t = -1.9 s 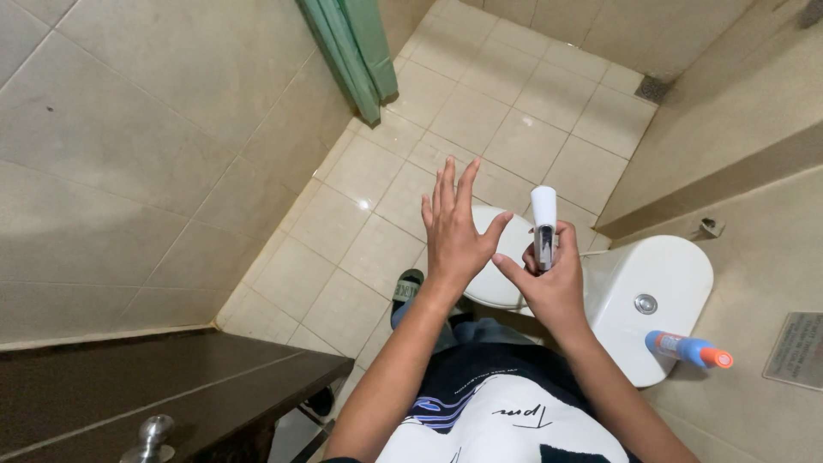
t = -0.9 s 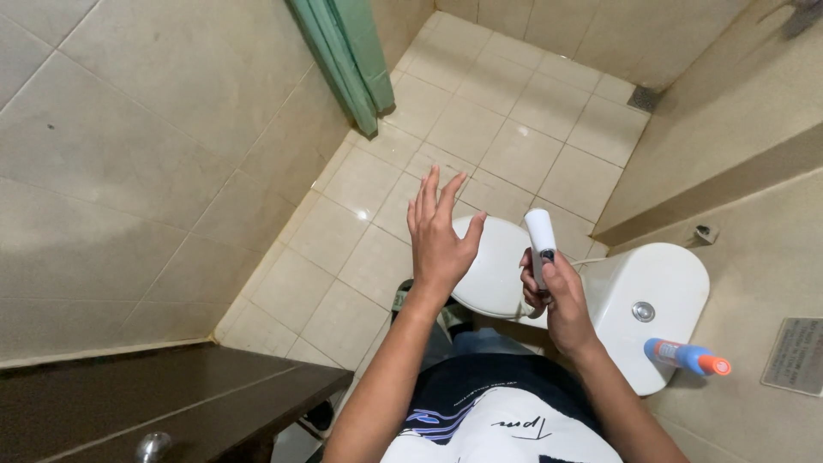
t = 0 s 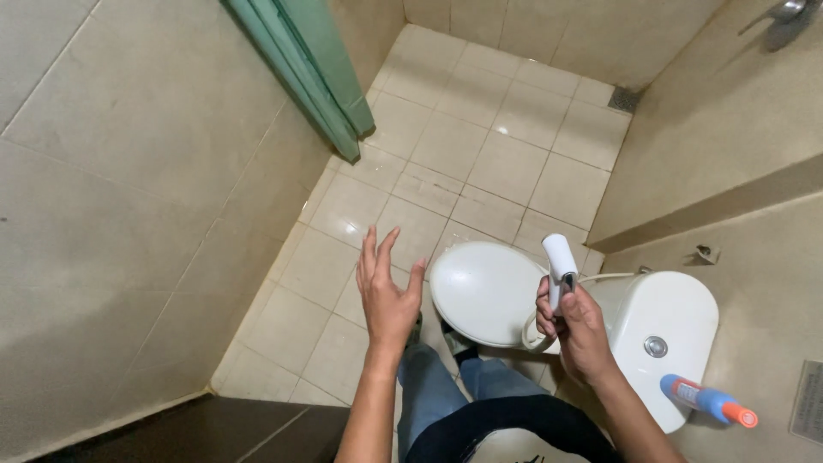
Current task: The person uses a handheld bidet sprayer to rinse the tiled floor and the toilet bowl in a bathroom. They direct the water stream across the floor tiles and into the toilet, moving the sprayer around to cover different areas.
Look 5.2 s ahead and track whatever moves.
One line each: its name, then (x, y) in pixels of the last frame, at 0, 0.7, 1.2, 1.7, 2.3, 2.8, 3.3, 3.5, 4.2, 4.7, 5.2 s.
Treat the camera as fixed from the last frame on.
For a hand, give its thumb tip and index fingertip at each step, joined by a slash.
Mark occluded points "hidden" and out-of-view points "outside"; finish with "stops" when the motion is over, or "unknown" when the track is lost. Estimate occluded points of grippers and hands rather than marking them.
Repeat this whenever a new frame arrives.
white handheld bidet sprayer with hose: (562, 270) (548, 207) (554, 235) (505, 222) (543, 214) (563, 246) (592, 255) (586, 226) (596, 212) (607, 215) (605, 215)
left hand: (424, 267)/(398, 233) (337, 297)/(318, 268) (274, 232)/(258, 200) (393, 132)/(404, 100) (421, 72)/(442, 59) (555, 91)/(577, 89) (635, 107)/(650, 116) (659, 130)/(677, 143) (668, 143)/(682, 160) (709, 145)/(725, 167) (711, 148)/(734, 169)
right hand: (573, 295)/(541, 294) (529, 230)/(524, 210) (529, 238)/(534, 237) (465, 221)/(484, 227) (511, 186)/(518, 198) (554, 219)/(549, 230) (585, 229)/(578, 229) (584, 200)/(578, 201) (601, 181)/(589, 185) (610, 186)/(599, 185) (609, 187)/(593, 187)

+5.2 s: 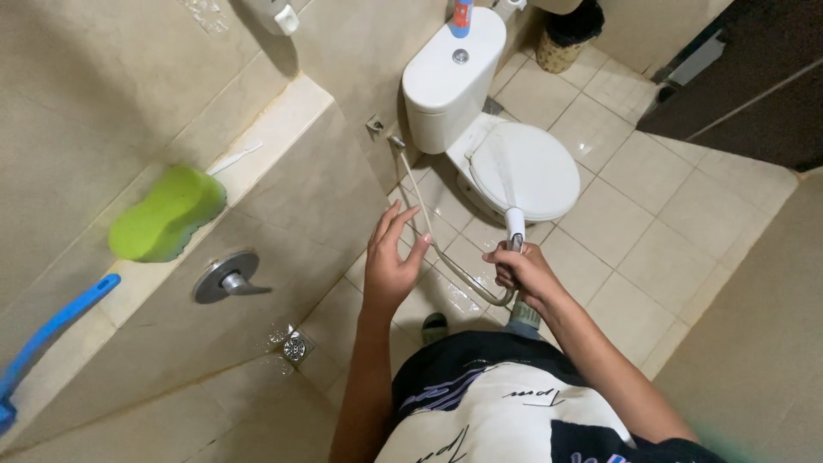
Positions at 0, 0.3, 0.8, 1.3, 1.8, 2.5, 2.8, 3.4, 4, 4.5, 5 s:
white handheld bidet sprayer with hose: (516, 231) (515, 234) (513, 238) (511, 235) (512, 236) (508, 225) (505, 225) (492, 195) (426, 214) (387, 263) (449, 383)
left hand: (427, 236)/(414, 208) (436, 239)/(423, 210) (441, 239)/(431, 209) (442, 239)/(432, 209) (447, 239)/(436, 208) (442, 241)/(432, 212) (432, 246)/(422, 217) (382, 241)/(366, 218) (305, 318)/(247, 307) outside outside
right hand: (487, 257)/(507, 263) (487, 259)/(504, 265) (484, 260)/(501, 267) (482, 259)/(500, 265) (482, 258)/(500, 264) (479, 252)/(497, 254) (477, 251)/(496, 253) (471, 226)/(493, 225) (426, 253)/(436, 245) (409, 294)/(410, 291) (481, 398)/(471, 390)

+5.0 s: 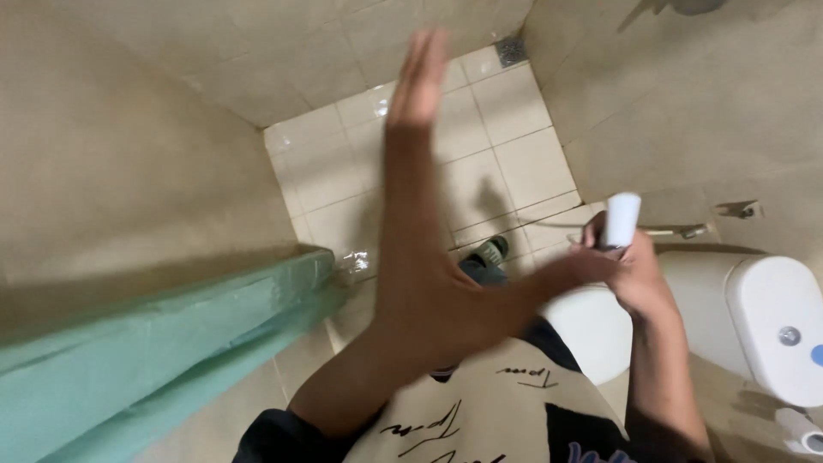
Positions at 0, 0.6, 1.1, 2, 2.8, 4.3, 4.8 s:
white handheld bidet sprayer with hose: (620, 225) (538, 285) (544, 278) (598, 292) (610, 381) (676, 382) (651, 381)
left hand: (578, 283)/(428, 105) (320, 304)/(263, 215) outside/(151, 344) outside outside outside outside
right hand: (581, 249)/(594, 243) (511, 298)/(519, 293) (529, 295)/(523, 273) (577, 314)/(578, 303) (580, 387)/(594, 389) (650, 395)/(654, 388) (629, 396)/(633, 387)

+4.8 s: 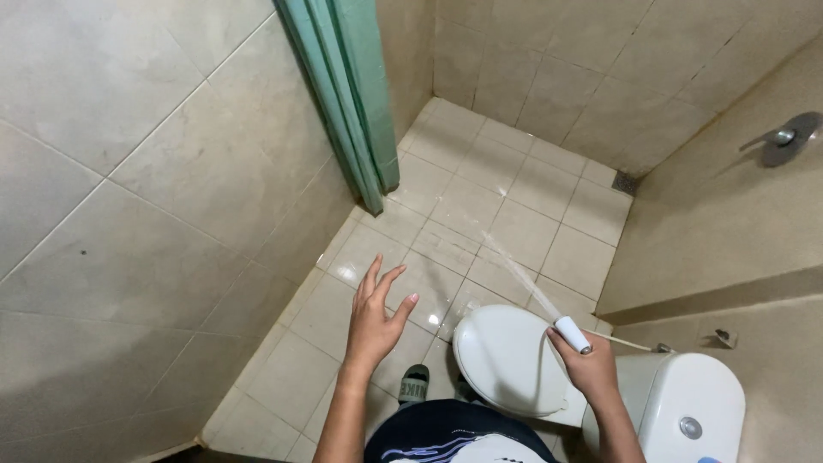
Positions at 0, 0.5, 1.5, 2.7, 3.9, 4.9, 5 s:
white handheld bidet sprayer with hose: (572, 336) (580, 324) (579, 316) (577, 312) (573, 328) (618, 345) (632, 353)
left hand: (417, 298)/(404, 268) (399, 294)/(385, 264) (395, 280)/(382, 250) (405, 280)/(391, 249) (414, 285)/(402, 254) (418, 306)/(410, 275) (424, 305)/(416, 274)
right hand: (550, 335)/(554, 341) (558, 320)/(565, 330) (558, 305)/(561, 322) (555, 309)/(559, 323) (553, 322)/(555, 327) (591, 335)/(592, 348) (607, 338)/(603, 352)

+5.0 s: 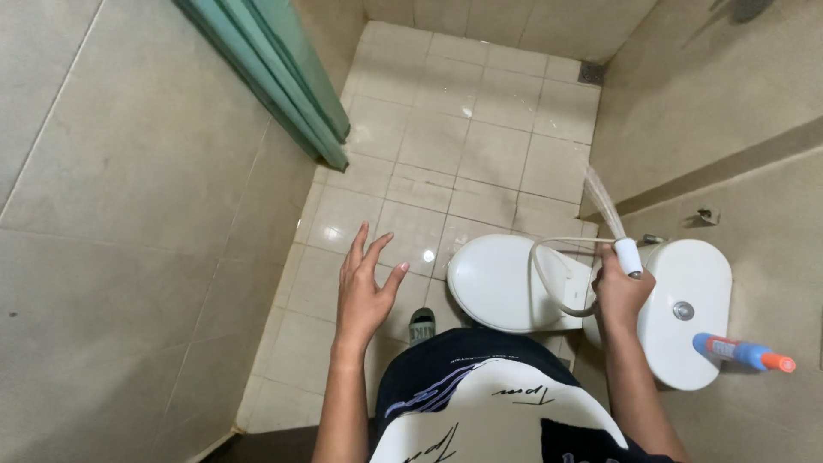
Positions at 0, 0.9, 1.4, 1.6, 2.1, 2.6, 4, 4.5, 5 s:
white handheld bidet sprayer with hose: (629, 257) (640, 321) (642, 313) (636, 308) (602, 299) (611, 296) (544, 265) (542, 254) (556, 242)
left hand: (408, 267)/(392, 237) (441, 251)/(435, 217) (421, 256)/(412, 224) (420, 261)/(410, 229) (417, 267)/(406, 234) (415, 269)/(402, 239) (382, 280)/(363, 251) (367, 288)/(347, 261) (361, 290)/(341, 264)
right hand: (602, 248)/(600, 263) (625, 302)/(613, 316) (624, 294)/(614, 306) (619, 289)/(610, 300) (582, 289)/(580, 302) (590, 289)/(592, 294) (524, 267)/(531, 269) (524, 255)/(531, 257) (532, 238)/(538, 243)

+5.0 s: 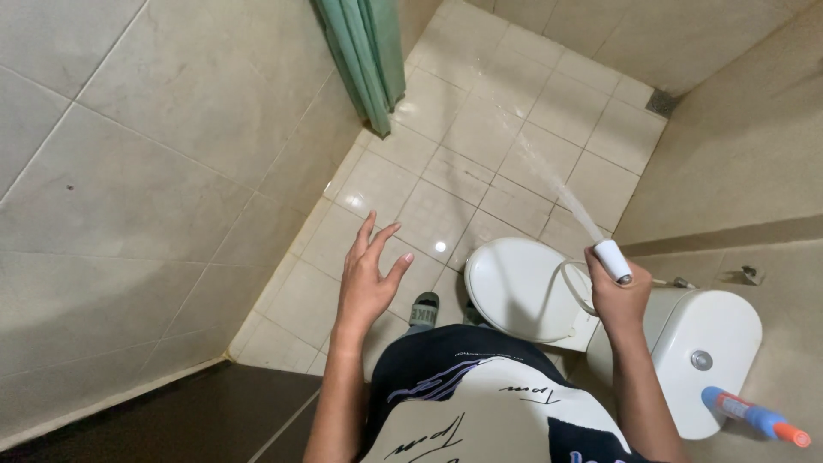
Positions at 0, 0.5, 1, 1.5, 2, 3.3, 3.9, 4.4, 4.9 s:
white handheld bidet sprayer with hose: (612, 262) (628, 257) (632, 260) (637, 267) (631, 268) (635, 274) (658, 289) (678, 341) (691, 377)
left hand: (411, 257)/(397, 226) (407, 258)/(392, 227) (410, 256)/(396, 226) (415, 256)/(402, 225) (416, 256)/(403, 226) (414, 258)/(401, 228) (430, 254)/(420, 222) (473, 247)/(470, 213) (500, 251)/(500, 218)
right hand: (588, 252)/(592, 258) (603, 245)/(600, 254) (608, 249)/(608, 261) (613, 253)/(610, 267) (608, 255)/(606, 266) (611, 261)/(610, 270) (639, 275)/(633, 294) (660, 322)/(652, 338) (675, 353)/(663, 371)

